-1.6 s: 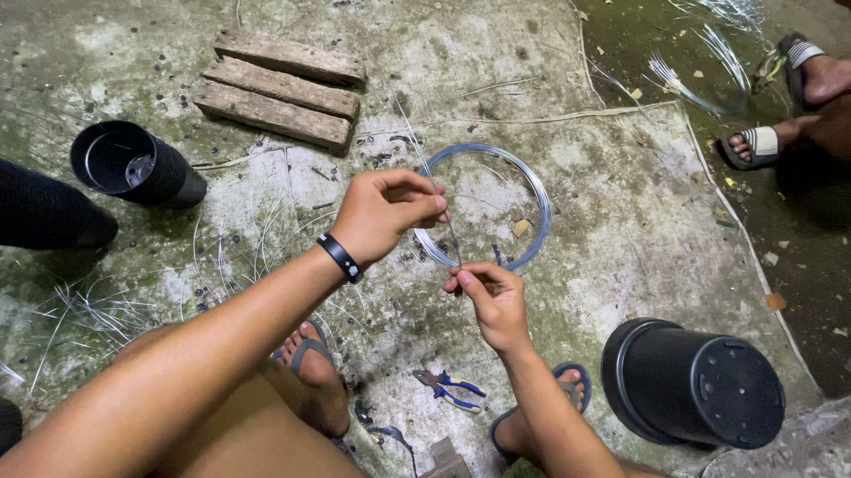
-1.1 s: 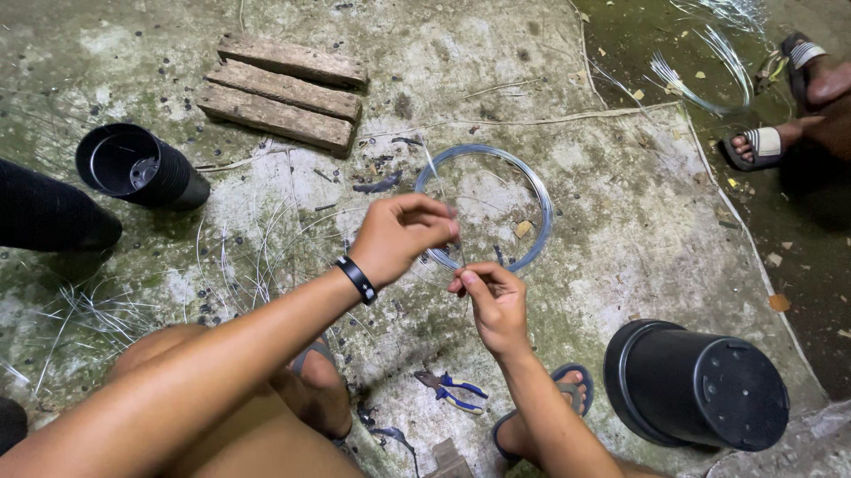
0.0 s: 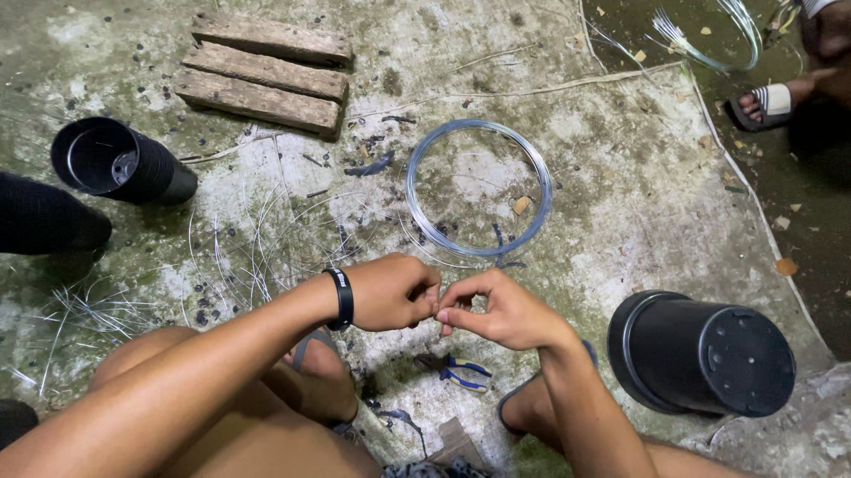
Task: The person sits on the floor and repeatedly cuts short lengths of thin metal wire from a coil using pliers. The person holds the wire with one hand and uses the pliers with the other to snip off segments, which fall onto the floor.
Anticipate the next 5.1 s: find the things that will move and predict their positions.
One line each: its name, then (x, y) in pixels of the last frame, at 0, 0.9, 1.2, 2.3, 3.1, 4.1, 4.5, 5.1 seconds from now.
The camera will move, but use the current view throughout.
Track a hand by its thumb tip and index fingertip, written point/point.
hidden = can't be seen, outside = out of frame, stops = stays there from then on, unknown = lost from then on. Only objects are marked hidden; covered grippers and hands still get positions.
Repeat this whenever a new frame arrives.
blue-handled pliers: (451, 369) (445, 369) (439, 370) (455, 300) (460, 291) (465, 289) (474, 282) (485, 270)
thin metal wire strands: (440, 303) (428, 276) (428, 279) (442, 272) (445, 277) (445, 279) (446, 278) (422, 258)
left hand: (435, 304)/(423, 304) (410, 269)/(397, 273) (410, 268)/(400, 273) (428, 264)/(418, 267) (434, 264)/(424, 268) (434, 265)/(424, 268) (430, 266)/(420, 268) (337, 264)/(348, 260)
right hand: (444, 316)/(440, 320) (454, 399)/(461, 363) (445, 387)/(451, 369) (453, 329)/(444, 304) (455, 311)/(445, 297) (457, 307)/(452, 300) (468, 301)/(465, 275) (487, 285)/(474, 259)

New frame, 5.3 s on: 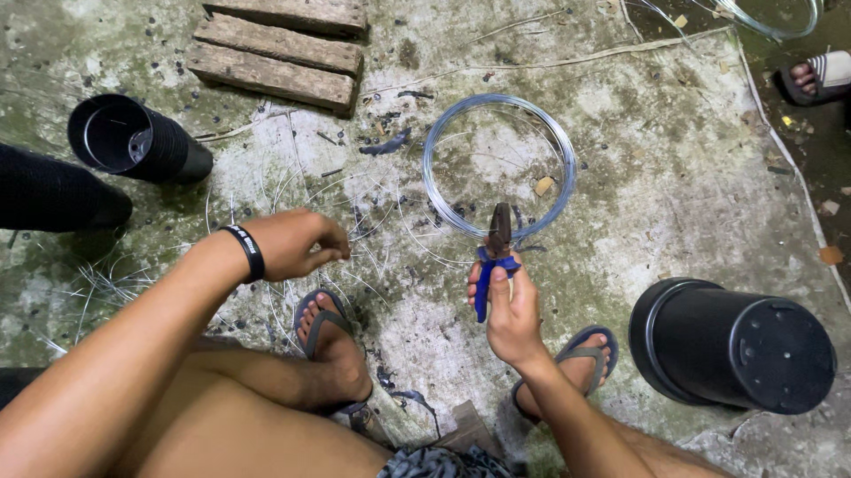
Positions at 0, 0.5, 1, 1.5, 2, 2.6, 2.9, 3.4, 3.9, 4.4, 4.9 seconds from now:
blue-handled pliers: (496, 258) (453, 277) (441, 285) (443, 284) (425, 305) (452, 352) stops
thin metal wire strands: (432, 247) (433, 252) (448, 257) (453, 259) (452, 267) (447, 269) (428, 257) (440, 241) (451, 244) (478, 227) (462, 215)
left hand: (336, 260)/(343, 258) (450, 246)/(445, 236) (449, 254)/(445, 258) (449, 257)/(446, 256) (438, 253)/(434, 250) (435, 252)/(433, 247) (430, 237)/(428, 238) (444, 219)/(443, 220) (453, 238)/(444, 237) (440, 259)/(432, 255) (401, 279)/(394, 273)
right hand: (497, 269)/(480, 257) (453, 289)/(440, 279) (436, 299)/(433, 298) (436, 298)/(439, 291) (424, 320)/(425, 296) (464, 360)/(463, 342) (514, 278)/(501, 282) (446, 281)/(432, 276) (438, 267)/(430, 245) (531, 175)/(555, 161) (526, 141)/(516, 144)

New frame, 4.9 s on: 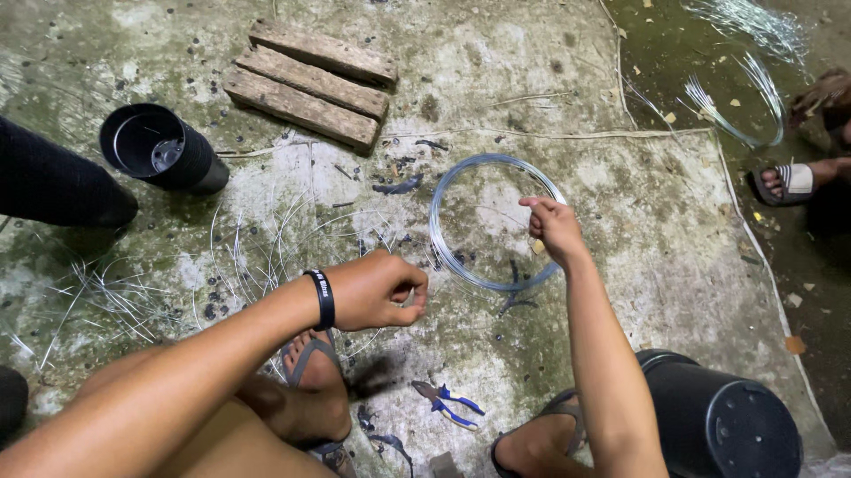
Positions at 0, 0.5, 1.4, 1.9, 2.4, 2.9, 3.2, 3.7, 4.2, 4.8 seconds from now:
thin metal wire strands: (472, 263) (478, 295) (418, 278) (471, 274) (400, 271) (463, 247) (450, 239) (429, 236) (459, 242) (457, 251)
left hand: (420, 316)/(412, 310) (438, 275)/(435, 280) (396, 154)/(404, 182) (456, 212)/(466, 241) (391, 120)/(395, 151) (445, 177)/(445, 208) (420, 147)/(433, 178) (384, 121)/(397, 160) (443, 167)/(451, 208) (434, 147)/(431, 192)
right hand: (530, 203)/(521, 204) (548, 263)/(534, 257) (412, 419)/(407, 419) (477, 320)/(456, 314) (434, 425)/(428, 425) (506, 322)/(482, 302) (474, 325)/(458, 318) (491, 371)/(485, 369) (484, 282)/(471, 271) (489, 334)/(490, 345)

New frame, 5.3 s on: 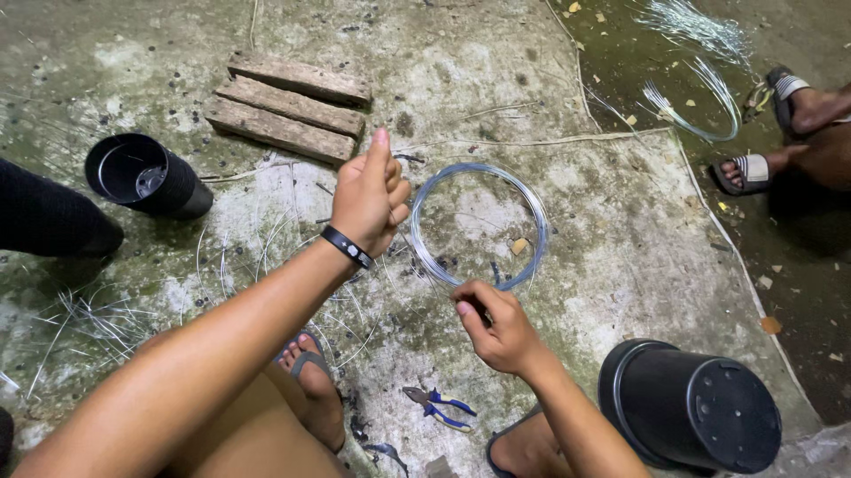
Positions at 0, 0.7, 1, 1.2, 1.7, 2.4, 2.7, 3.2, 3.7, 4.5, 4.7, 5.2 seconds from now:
thin metal wire strands: (420, 242) (415, 245) (413, 245) (425, 238) (461, 235) (455, 237) (457, 236) (456, 236) (455, 236) (448, 235) stops
left hand: (378, 129)/(377, 177) (400, 149)/(400, 196) (390, 144)/(404, 188) (380, 148)/(420, 169) (449, 221)/(450, 212) (445, 220)/(449, 212) (450, 225)/(452, 217) (451, 227)/(454, 218) (447, 219)/(450, 211) (435, 208)/(437, 202) stops
right hand: (461, 303)/(456, 298) (429, 272)/(424, 269) (427, 271)/(422, 279) (444, 266)/(440, 276) (455, 259)/(449, 267) (456, 269)/(443, 268) (457, 271)/(444, 274) (459, 274)/(445, 280) (458, 269)/(452, 280) (465, 274)/(459, 269) (465, 275)/(459, 271) (463, 282)/(457, 278)

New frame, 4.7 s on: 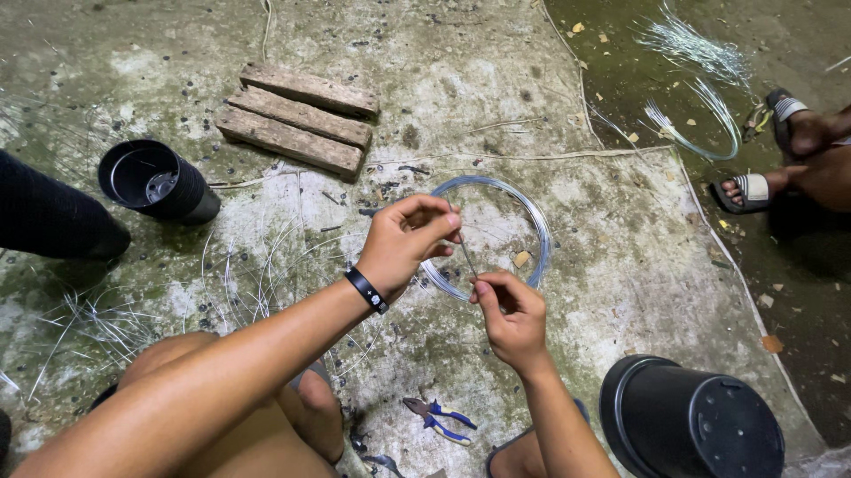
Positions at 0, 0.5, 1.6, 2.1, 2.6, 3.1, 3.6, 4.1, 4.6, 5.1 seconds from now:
thin metal wire strands: (464, 247) (460, 247) (462, 250) (462, 248) (457, 234) (459, 234) (464, 213) (469, 228) (471, 221) (476, 232)
left hand: (450, 221)/(452, 213) (449, 221)/(448, 210) (449, 219)/(444, 203) (453, 224)/(450, 203) (437, 195)/(434, 179) (420, 170)/(412, 151) (479, 252)/(482, 223) (490, 261)/(487, 262) (446, 194)/(451, 197) (473, 234)/(474, 233)
right hand: (478, 285)/(472, 281) (476, 293)/(470, 289) (477, 296)/(472, 293) (478, 295)/(473, 291) (487, 288)/(481, 285) (503, 288)/(498, 286) (507, 278)/(501, 276) (499, 275)/(493, 272) (513, 278)/(506, 275) (504, 267)/(496, 267)

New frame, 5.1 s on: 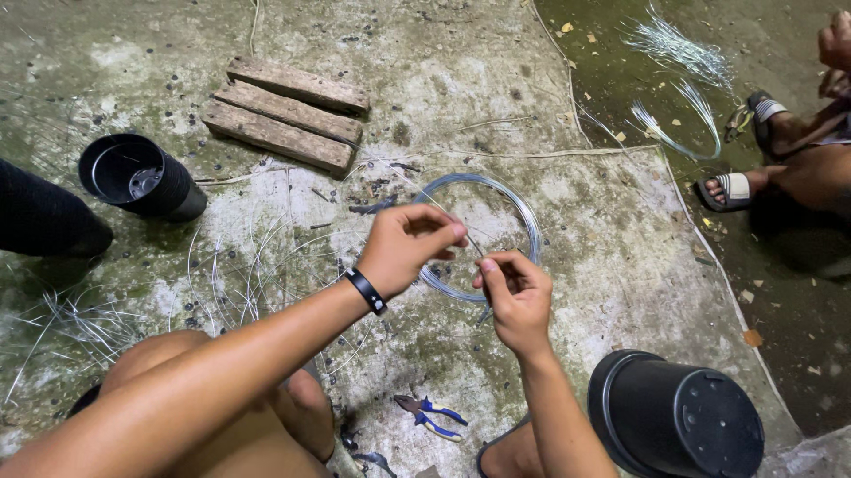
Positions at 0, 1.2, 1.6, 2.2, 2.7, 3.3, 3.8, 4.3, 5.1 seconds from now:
thin metal wire strands: (459, 228) (449, 219) (451, 220) (450, 219) (454, 231) (453, 293) (456, 304) stops
left hand: (456, 230)/(456, 229) (431, 201)/(436, 203) (430, 199)/(434, 202) (425, 195)/(429, 195) (428, 208)/(434, 213) (451, 304)/(441, 304) (448, 305)/(436, 306) (448, 296)/(431, 302) (459, 302)/(446, 303)
right hand: (486, 264)/(479, 263) (488, 277)/(481, 284) (493, 278)/(484, 284) (491, 282)/(485, 287) (497, 280)/(492, 286) (453, 309)/(452, 316) (470, 303)/(463, 313) (481, 303)/(480, 310) (469, 307)/(467, 313)

